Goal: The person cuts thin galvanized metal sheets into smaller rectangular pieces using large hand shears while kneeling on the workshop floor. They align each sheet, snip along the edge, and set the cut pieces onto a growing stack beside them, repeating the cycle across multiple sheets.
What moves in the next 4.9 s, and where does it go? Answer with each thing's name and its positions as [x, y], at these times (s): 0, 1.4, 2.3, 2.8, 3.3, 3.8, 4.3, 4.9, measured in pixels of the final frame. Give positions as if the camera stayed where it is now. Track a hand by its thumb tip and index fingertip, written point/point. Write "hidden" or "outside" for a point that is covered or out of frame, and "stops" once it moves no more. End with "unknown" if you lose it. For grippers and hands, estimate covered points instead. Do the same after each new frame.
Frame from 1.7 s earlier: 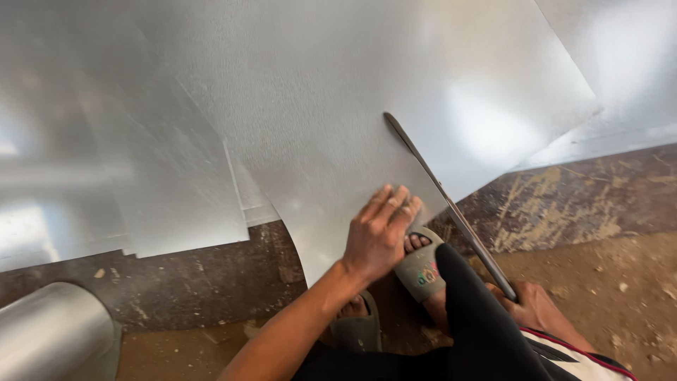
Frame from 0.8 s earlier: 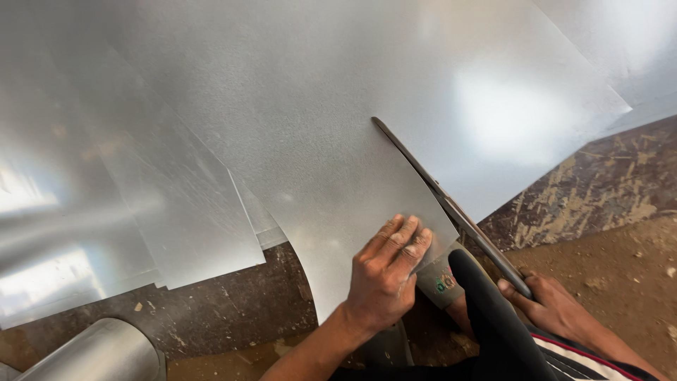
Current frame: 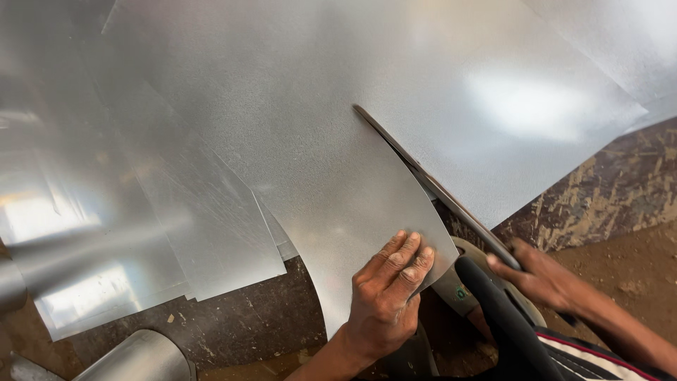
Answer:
large metal hand shears: [439, 190] [388, 147] [368, 128] [355, 110] [397, 139] [414, 146] [389, 114] [362, 115]
galvanized metal strip: [344, 190] [310, 169] [282, 159] [270, 140] [250, 179] [217, 202] [195, 199] [195, 240]
left hand: [416, 275]/[433, 248] [391, 291]/[407, 265] [355, 299]/[357, 275] [310, 288]/[302, 271] [263, 202]/[212, 155] [349, 148]/[339, 135] [350, 125]/[336, 129] [331, 171]/[319, 189]
right hand: [489, 261]/[509, 274] [425, 210]/[442, 217] [399, 181]/[419, 198] [391, 165]/[402, 175] [456, 208]/[463, 212] [460, 215]/[477, 234] [423, 180]/[448, 193] [390, 173]/[415, 190]

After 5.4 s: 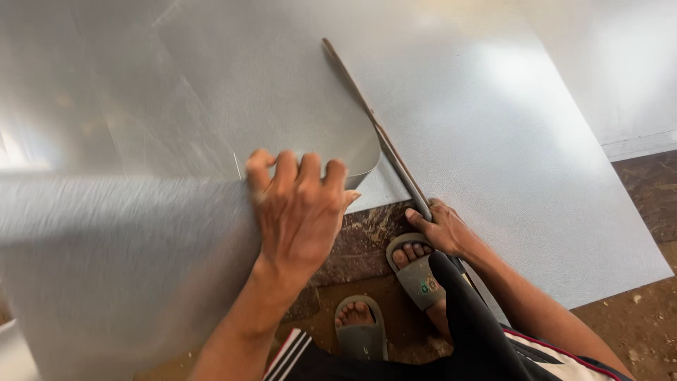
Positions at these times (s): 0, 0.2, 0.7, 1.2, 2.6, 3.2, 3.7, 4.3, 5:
large metal hand shears: [387, 146] [385, 143] [385, 140] [374, 124] [394, 135] [390, 111] [418, 181] [397, 154] [394, 146]
galvanized metal strip: [190, 228] [198, 225] [193, 224] [190, 243] [171, 248] [193, 228] [201, 265] [213, 249] [209, 257]
left hand: [352, 190]/[334, 172] [344, 171]/[350, 155] [339, 159]/[337, 165] [346, 175]/[347, 183] [354, 202]/[328, 192] [338, 133]/[332, 118] [345, 188]/[343, 177] [362, 187]/[350, 195] [353, 192]/[351, 197]
right hand: [409, 210]/[425, 223] [408, 212]/[423, 217] [408, 211]/[431, 223] [396, 188]/[415, 189] [418, 201]/[432, 219] [414, 175]/[428, 193] [457, 242]/[467, 251] [433, 213]/[444, 213] [422, 205]/[443, 226]

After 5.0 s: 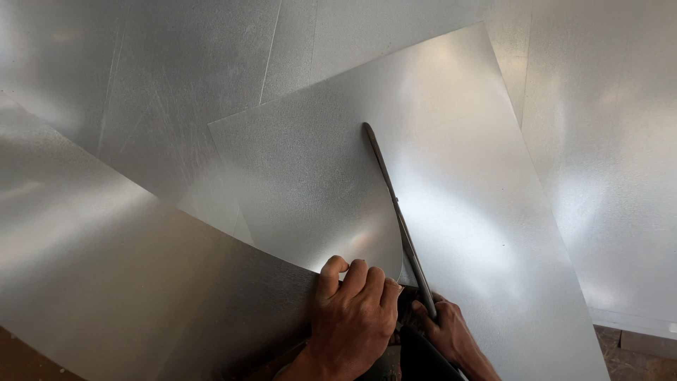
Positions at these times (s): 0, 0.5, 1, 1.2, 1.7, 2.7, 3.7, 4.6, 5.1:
large metal hand shears: [404, 231] [395, 208] [392, 195] [387, 183] [387, 178] [400, 219] [427, 262] outside outside
large galvanized metal sheet: [481, 217] [481, 217] [481, 217] [481, 217] [481, 217] [481, 217] [481, 217] [473, 250] [483, 261]
galvanized metal strip: [201, 296] [192, 312] [182, 317] [177, 310] [184, 316] [117, 153] hidden hidden hidden
left hand: [391, 288]/[384, 289] [381, 293]/[369, 300] [387, 303]/[367, 310] [386, 300]/[365, 305] [375, 295]/[357, 295] [86, 17]/[87, 5] [299, 308]/[309, 289] [292, 308]/[293, 288] [266, 311]/[267, 292]
right hand: [414, 301]/[420, 326] [407, 280]/[414, 292] [407, 265]/[414, 273] [397, 251]/[407, 250] [400, 245]/[405, 254] [413, 300]/[429, 302] [419, 365]/[429, 353] outside outside

